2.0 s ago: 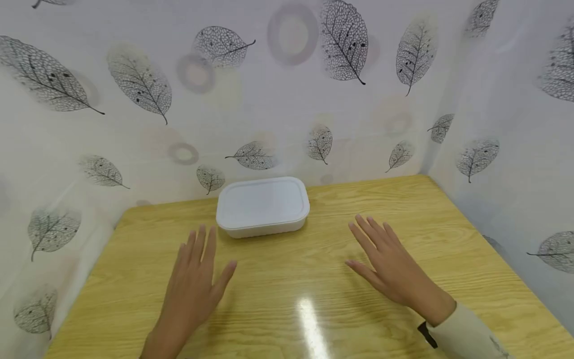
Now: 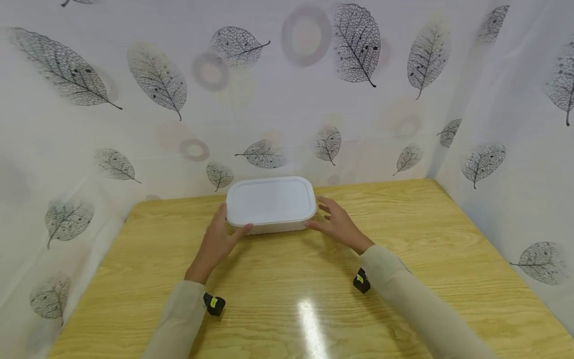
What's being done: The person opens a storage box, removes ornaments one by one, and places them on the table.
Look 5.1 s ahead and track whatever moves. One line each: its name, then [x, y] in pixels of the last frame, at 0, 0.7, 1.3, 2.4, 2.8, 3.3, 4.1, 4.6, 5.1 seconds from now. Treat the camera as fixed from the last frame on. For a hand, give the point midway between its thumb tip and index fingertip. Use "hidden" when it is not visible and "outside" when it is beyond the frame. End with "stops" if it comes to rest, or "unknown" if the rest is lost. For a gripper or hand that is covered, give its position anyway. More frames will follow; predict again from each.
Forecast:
white plastic box lid: [271, 200] [271, 200] [271, 200] [271, 201] [271, 200] [271, 198] [271, 211] [273, 222] [274, 235]
right hand: [309, 211] [309, 208] [307, 207] [308, 207] [308, 207] [308, 206] [313, 218] [320, 229] [324, 243]

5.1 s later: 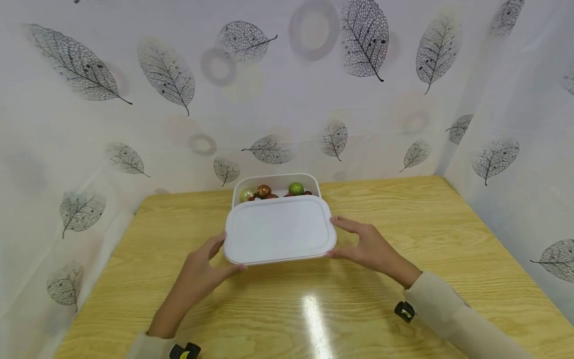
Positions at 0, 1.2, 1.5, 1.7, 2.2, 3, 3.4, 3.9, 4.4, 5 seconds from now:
white plastic box lid: [280, 229] [282, 258] [282, 261] [283, 263] stops
left hand: [235, 250] [235, 280] [237, 283] [238, 283] [238, 284] [241, 292] [241, 290] [232, 255] [231, 226] [230, 216]
right hand: [329, 238] [333, 266] [332, 269] [331, 271] [329, 272] [329, 276] [328, 275] [327, 253] [316, 223] [309, 206]

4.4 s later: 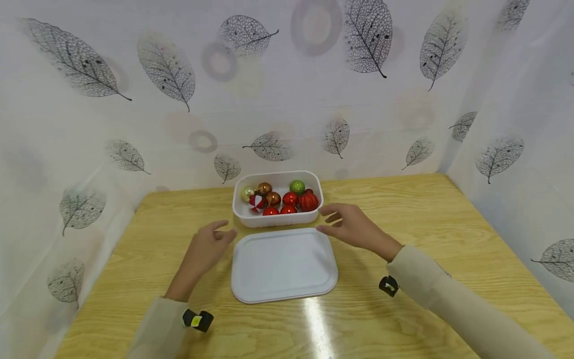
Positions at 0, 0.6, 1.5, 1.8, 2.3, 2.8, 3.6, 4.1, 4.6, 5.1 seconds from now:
large ribbed red ornament: [308, 201] [308, 201] [308, 201] [305, 203] [301, 203] [295, 202] [293, 202] [293, 201] [301, 194] [313, 186]
left hand: [232, 224] [231, 214] [239, 210] stops
right hand: [318, 222] [310, 204] [306, 198] [304, 200] [300, 201] [295, 205] [290, 205] [290, 202] [298, 195] [312, 185]

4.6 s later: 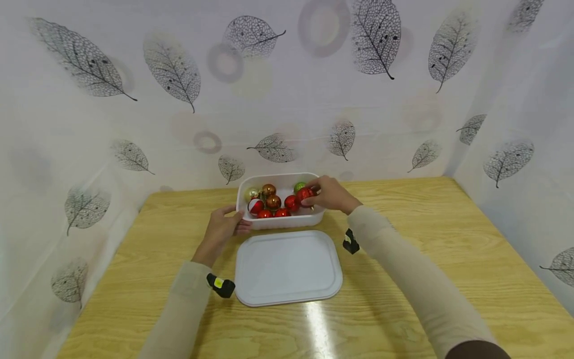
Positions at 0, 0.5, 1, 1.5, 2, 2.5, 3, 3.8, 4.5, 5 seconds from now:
large ribbed red ornament: [306, 196] [318, 188] [335, 187] [343, 196] [343, 200] stops
right hand: [302, 197] [317, 187] [335, 185] [343, 194] [343, 198] [343, 198] [343, 199] [347, 189] [329, 182] [307, 189]

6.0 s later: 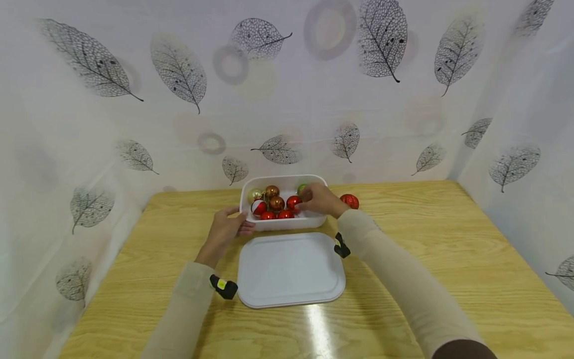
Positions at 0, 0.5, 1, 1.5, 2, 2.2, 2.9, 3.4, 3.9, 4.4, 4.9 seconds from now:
shiny red ball ornament: [294, 203] [293, 202] [293, 203] [292, 202] [293, 199] [295, 196] [310, 186] [328, 180] [349, 180] [369, 185] [374, 198]
right hand: [297, 203] [293, 204] [292, 202] [292, 202] [292, 200] [293, 198] [308, 186] [326, 181] [348, 180] [367, 184] [373, 195]

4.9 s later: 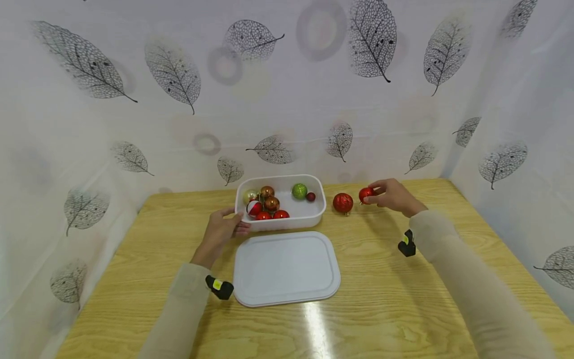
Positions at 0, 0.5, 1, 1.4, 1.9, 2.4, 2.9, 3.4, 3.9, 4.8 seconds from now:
shiny red ball ornament: [366, 195] [363, 204] [362, 204] [362, 204] [363, 211] stops
right hand: [366, 194] [364, 202] [363, 202] [364, 202] [368, 192] [354, 179] [330, 179] [309, 185] [300, 190] [296, 190]

